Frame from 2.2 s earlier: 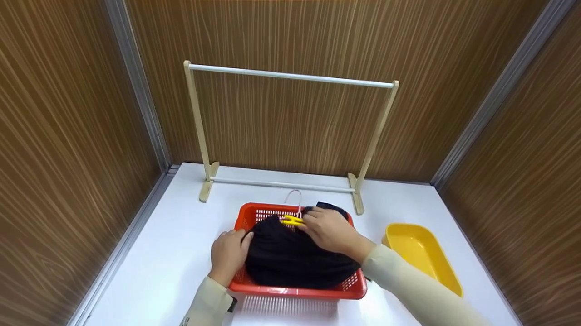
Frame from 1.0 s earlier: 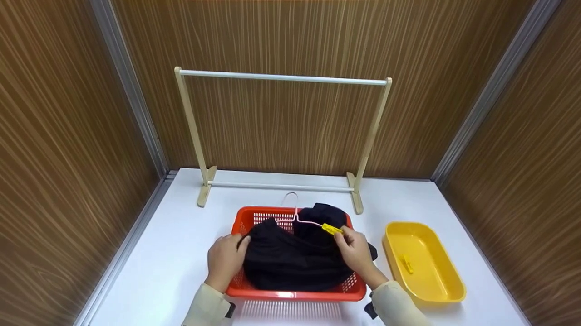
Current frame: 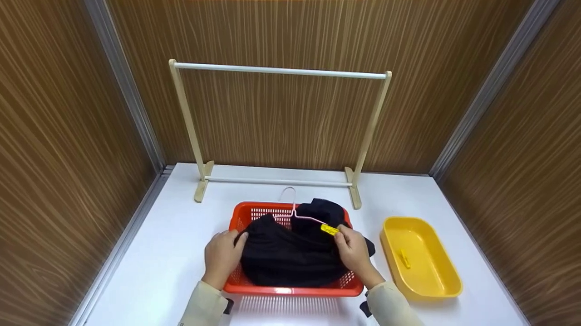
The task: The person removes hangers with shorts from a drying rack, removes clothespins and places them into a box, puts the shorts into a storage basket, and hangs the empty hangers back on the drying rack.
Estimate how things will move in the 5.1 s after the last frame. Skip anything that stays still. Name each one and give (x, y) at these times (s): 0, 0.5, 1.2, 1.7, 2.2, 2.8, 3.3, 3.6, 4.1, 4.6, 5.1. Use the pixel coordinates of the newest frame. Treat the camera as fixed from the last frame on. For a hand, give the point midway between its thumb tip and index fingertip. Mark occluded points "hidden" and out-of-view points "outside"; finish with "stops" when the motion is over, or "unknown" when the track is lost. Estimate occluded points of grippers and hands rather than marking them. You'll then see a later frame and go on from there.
yellow clothespin: (330, 230) (328, 233) (332, 226) (332, 225) (331, 225) (330, 226) (332, 226) (332, 232) (333, 227) (351, 225) (385, 227)
right hand: (342, 235) (340, 237) (340, 228) (341, 228) (339, 229) (339, 230) (340, 230) (342, 233) (341, 229) (360, 223) (389, 227)

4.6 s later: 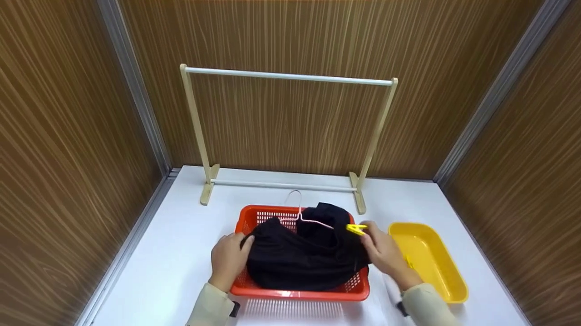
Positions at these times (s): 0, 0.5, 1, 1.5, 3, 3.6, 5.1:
yellow clothespin: (357, 229) (391, 232) (407, 232) (422, 239) (435, 248) (427, 271) (427, 271)
right hand: (365, 228) (394, 232) (410, 238) (425, 243) (433, 247) (415, 223) (348, 236)

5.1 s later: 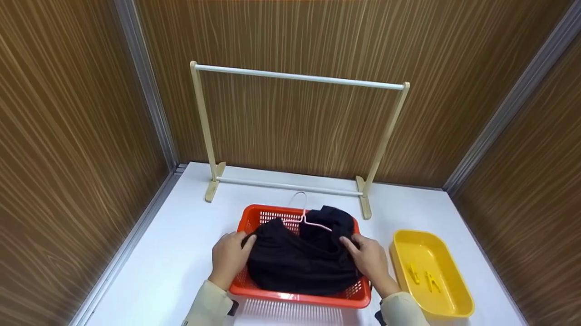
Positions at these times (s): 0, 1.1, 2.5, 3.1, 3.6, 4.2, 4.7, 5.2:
left hand: (255, 239) (256, 240) (255, 239) (256, 240) (256, 239) (259, 232) (260, 228) (267, 219)

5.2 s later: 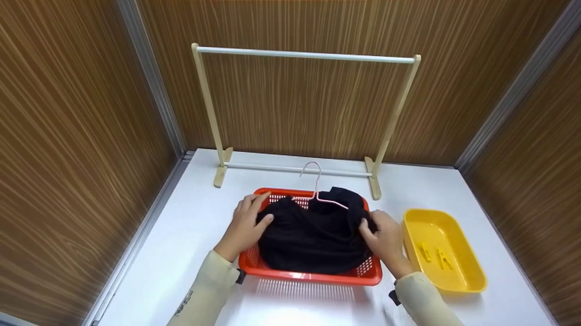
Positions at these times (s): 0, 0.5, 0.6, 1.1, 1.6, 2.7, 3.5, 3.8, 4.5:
pink wire hanger: (316, 197) (312, 205) (312, 207) (313, 212) (314, 211) (313, 210) (307, 208) (307, 209) (303, 206)
left hand: (276, 202) (284, 215) (283, 217) (286, 217) (285, 216) (282, 217) (277, 217) stops
right hand: (370, 218) (363, 218) (359, 214) (353, 226) (368, 223) (378, 220) (386, 213) (388, 212) (396, 208)

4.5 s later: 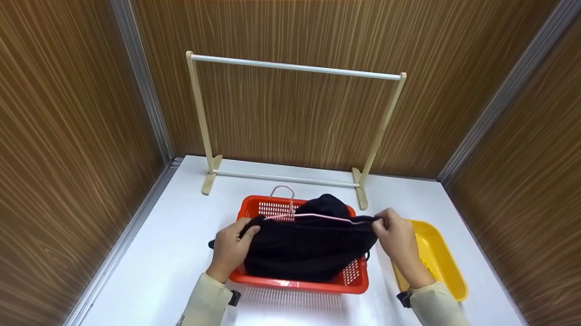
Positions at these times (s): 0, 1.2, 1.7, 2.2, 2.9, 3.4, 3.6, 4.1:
pink wire hanger: (292, 214) (286, 206) (288, 204) (283, 201) (290, 212) (293, 218) (293, 218) (293, 213)
black shorts: (302, 245) (300, 245) (301, 245) (293, 245) stops
left hand: (263, 224) (261, 221) (262, 219) (256, 214) (261, 219) (262, 221) (262, 221) (254, 223)
right hand: (382, 218) (383, 219) (370, 224) (342, 241) (355, 220) (346, 231) (346, 235) (347, 236)

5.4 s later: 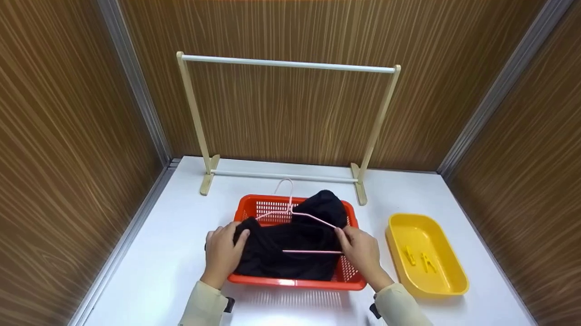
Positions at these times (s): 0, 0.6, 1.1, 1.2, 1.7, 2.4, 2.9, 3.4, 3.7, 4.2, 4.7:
pink wire hanger: (290, 212) (291, 212) (291, 211) (291, 211) (293, 211) (308, 207) (334, 208) (355, 193) stops
right hand: (345, 234) (344, 233) (346, 233) (347, 233) (348, 232) (365, 228) (390, 230) (408, 229) (406, 233) (404, 238) (401, 240)

